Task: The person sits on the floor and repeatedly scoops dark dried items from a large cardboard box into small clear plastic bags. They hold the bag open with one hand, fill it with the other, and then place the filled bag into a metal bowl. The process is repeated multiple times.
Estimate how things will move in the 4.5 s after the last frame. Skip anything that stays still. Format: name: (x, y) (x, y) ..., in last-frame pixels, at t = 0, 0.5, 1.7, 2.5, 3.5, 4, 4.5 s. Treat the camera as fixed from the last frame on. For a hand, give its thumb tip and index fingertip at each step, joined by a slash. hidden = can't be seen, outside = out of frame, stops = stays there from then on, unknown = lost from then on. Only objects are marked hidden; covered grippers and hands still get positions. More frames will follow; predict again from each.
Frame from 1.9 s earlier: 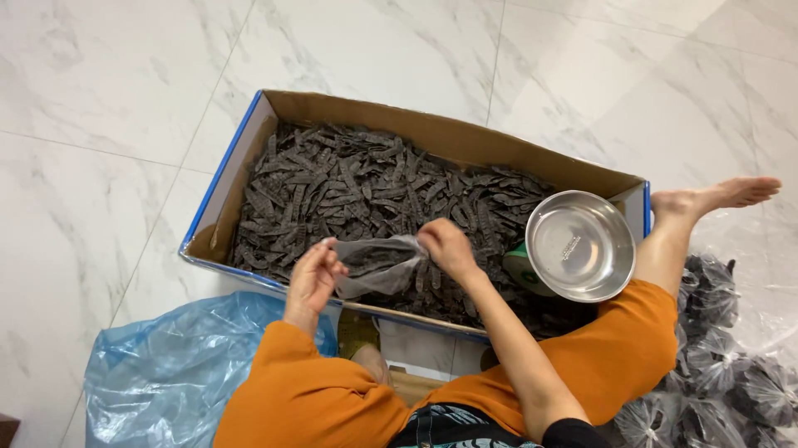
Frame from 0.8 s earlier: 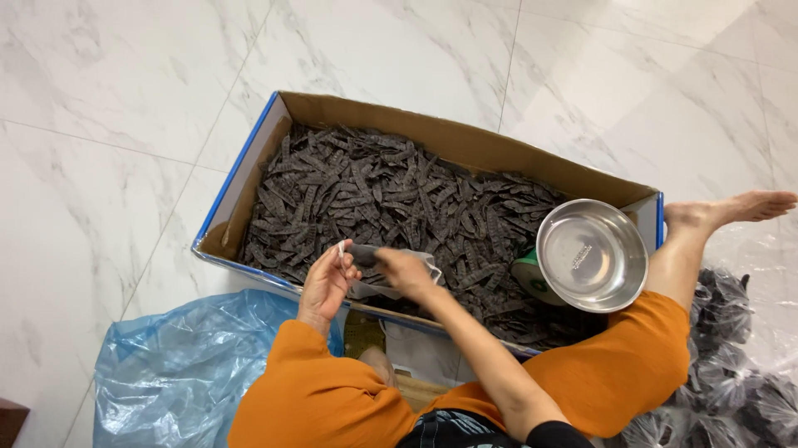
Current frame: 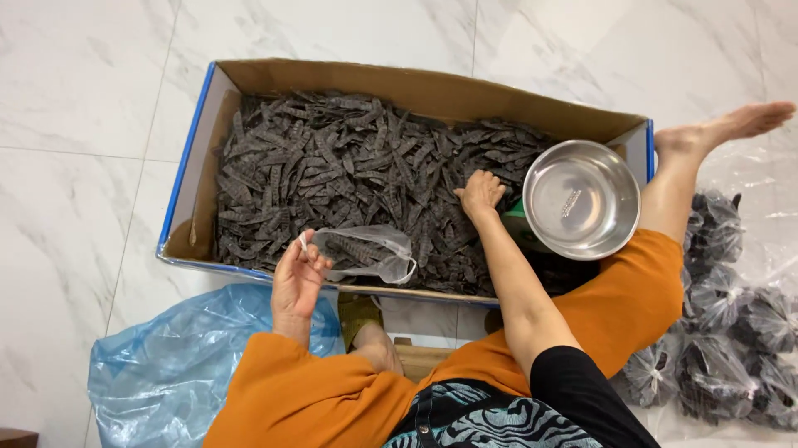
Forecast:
handful of dark dried pods: hidden (476, 186) (358, 254) hidden hidden hidden hidden
left hand: (294, 242)/(309, 233) (298, 241)/(312, 231) (312, 242)/(330, 225) (294, 244)/(309, 225) (292, 242)/(307, 225) (291, 240)/(307, 224) (299, 241)/(314, 225)
right hand: (457, 192)/(478, 179) (470, 201)/(482, 195) (364, 253)/(353, 239) (447, 220)/(456, 208) (457, 233)/(467, 217) (411, 195)/(434, 192) (450, 222)/(456, 219)

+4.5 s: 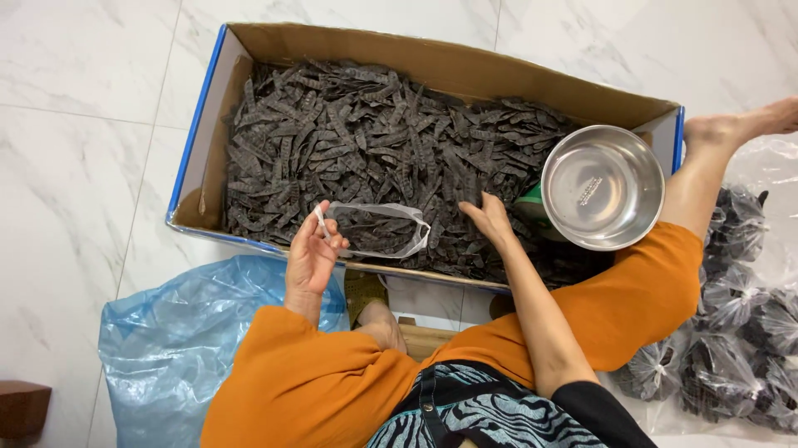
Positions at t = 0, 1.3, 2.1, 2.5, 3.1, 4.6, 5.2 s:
small clear plastic bag: (377, 231) (380, 229) (375, 233) (399, 218) (411, 199) (422, 196) (440, 199)
handful of dark dried pods: (469, 187) (357, 227) hidden hidden hidden hidden hidden
handful of dark dried pods: hidden hidden hidden hidden hidden (447, 223) (496, 203)
left hand: (310, 219)/(325, 203) (317, 222)/(335, 208) (309, 225)/(324, 209) (343, 186)/(368, 173) (352, 181)/(370, 170) (372, 169)/(393, 156) (394, 174)/(409, 166)
right hand: (462, 205)/(469, 202) (362, 242)/(358, 215) (476, 235)/(473, 224) (472, 232)/(482, 223) (475, 186)/(473, 190) (452, 240)/(459, 226) (480, 218)/(486, 200)

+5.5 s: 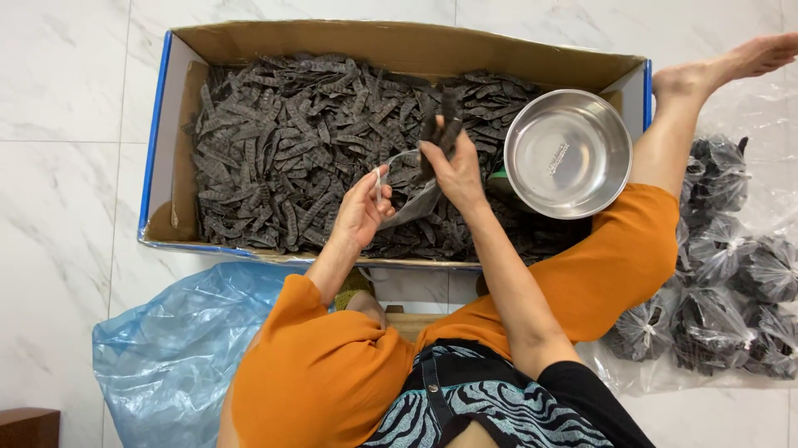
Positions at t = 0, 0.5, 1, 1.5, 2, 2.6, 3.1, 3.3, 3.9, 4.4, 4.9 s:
small clear plastic bag: (408, 188) (408, 193) (410, 194) (397, 193) (390, 195) (375, 178) (363, 195) (361, 198) (374, 197) (367, 198) (367, 198)
handful of dark dried pods: (443, 127) (405, 171) (393, 184) hidden hidden hidden hidden hidden hidden hidden hidden
handful of dark dried pods: hidden hidden hidden hidden hidden hidden hidden (435, 201) (464, 170) (378, 164) (360, 191)
left hand: (371, 173)/(385, 166) (358, 175)/(371, 163) (363, 177)/(380, 168) (339, 178)/(355, 169) (328, 174)/(344, 163) (306, 169)/(320, 155) (289, 185)/(301, 171) (289, 189)/(301, 173) (310, 182)/(322, 168) (310, 182)/(326, 167) (304, 180)/(319, 169)
right hand: (425, 146)/(430, 126) (400, 186)/(398, 167) (396, 186)/(390, 179) (434, 181)/(448, 172) (429, 187)/(444, 185) (440, 155)/(440, 143) (406, 217)/(427, 196) (429, 216)/(441, 206) (447, 198)/(448, 179) (364, 186)/(368, 173) (385, 191)/(370, 179)

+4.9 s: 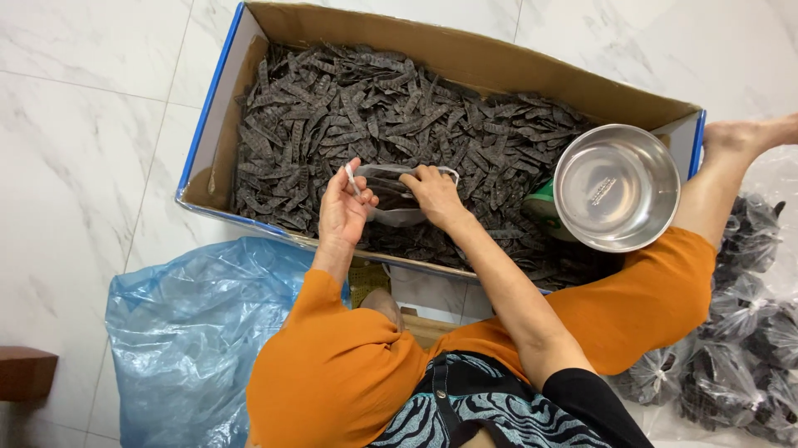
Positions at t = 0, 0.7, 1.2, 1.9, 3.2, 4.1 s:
handful of dark dried pods: hidden hidden hidden (467, 208) (410, 198) hidden
right hand: (415, 192)/(403, 177) (454, 169)/(449, 162) (457, 182)/(498, 144) (458, 228)/(468, 198) (435, 212)/(429, 200) (409, 190)/(409, 178)

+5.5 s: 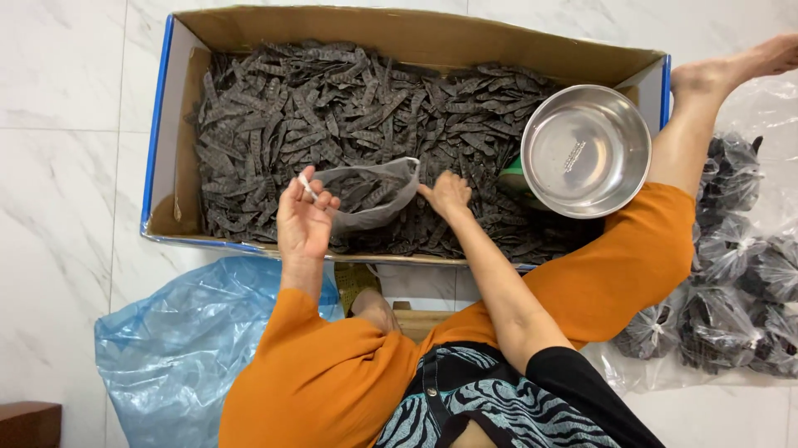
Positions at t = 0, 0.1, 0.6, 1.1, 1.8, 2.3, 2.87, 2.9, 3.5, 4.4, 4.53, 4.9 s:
small clear plastic bag: (367, 197) (363, 198) (365, 199) (367, 199) (364, 196) (368, 197) (350, 198) (351, 198) (433, 174) (604, 141) stops
handful of dark dried pods: hidden (435, 174) (437, 174) (452, 165) (368, 193) hidden hidden hidden hidden hidden hidden hidden
left hand: (293, 182)/(309, 169) (289, 182)/(306, 170) (292, 184)/(306, 170) (296, 182)/(308, 169) (299, 178)/(313, 164) (300, 179)/(311, 163) (372, 207)/(370, 186) (380, 213)/(376, 191) (328, 201)/(322, 181) (389, 228)/(380, 213) stops
right hand: (418, 189)/(446, 180) (410, 190)/(440, 174) (441, 201)/(448, 187) (453, 186)/(454, 174) (385, 200)/(381, 183) (412, 173)/(429, 150) (373, 206)/(368, 197) (373, 209)/(367, 197) (477, 150)/(478, 151) (693, 95)/(687, 98) (681, 110)/(684, 109) (672, 130)/(680, 132)

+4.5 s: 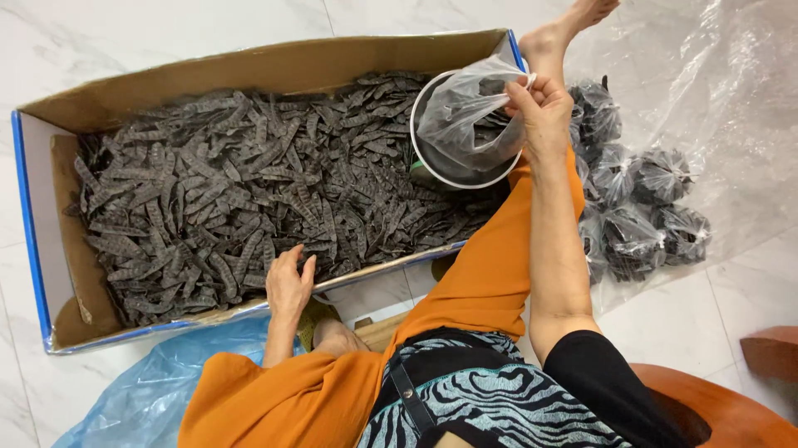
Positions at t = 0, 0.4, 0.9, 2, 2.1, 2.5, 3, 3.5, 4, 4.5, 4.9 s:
few dark dried pods: hidden hidden hidden hidden hidden (530, 94) (509, 111) (497, 125) (495, 126) (545, 86) hidden
left hand: (312, 257)/(300, 245) (309, 255)/(297, 245) (308, 256)/(296, 246) (309, 254)/(298, 244) (309, 253)/(298, 243) (309, 253)/(298, 243) (309, 253)/(298, 244) (327, 219)/(322, 202) (476, 164)/(477, 143) (456, 118)/(446, 98) (445, 90)/(446, 85)
right hand: (515, 83)/(518, 82) (516, 101)/(524, 102) (506, 106)/(512, 107) (474, 135)/(481, 102) (482, 127)/(489, 110) (523, 105)/(528, 98) (502, 120)/(512, 111) (493, 137)/(499, 128) (491, 135)/(499, 126) (541, 85)/(554, 72) (472, 138)/(476, 110)

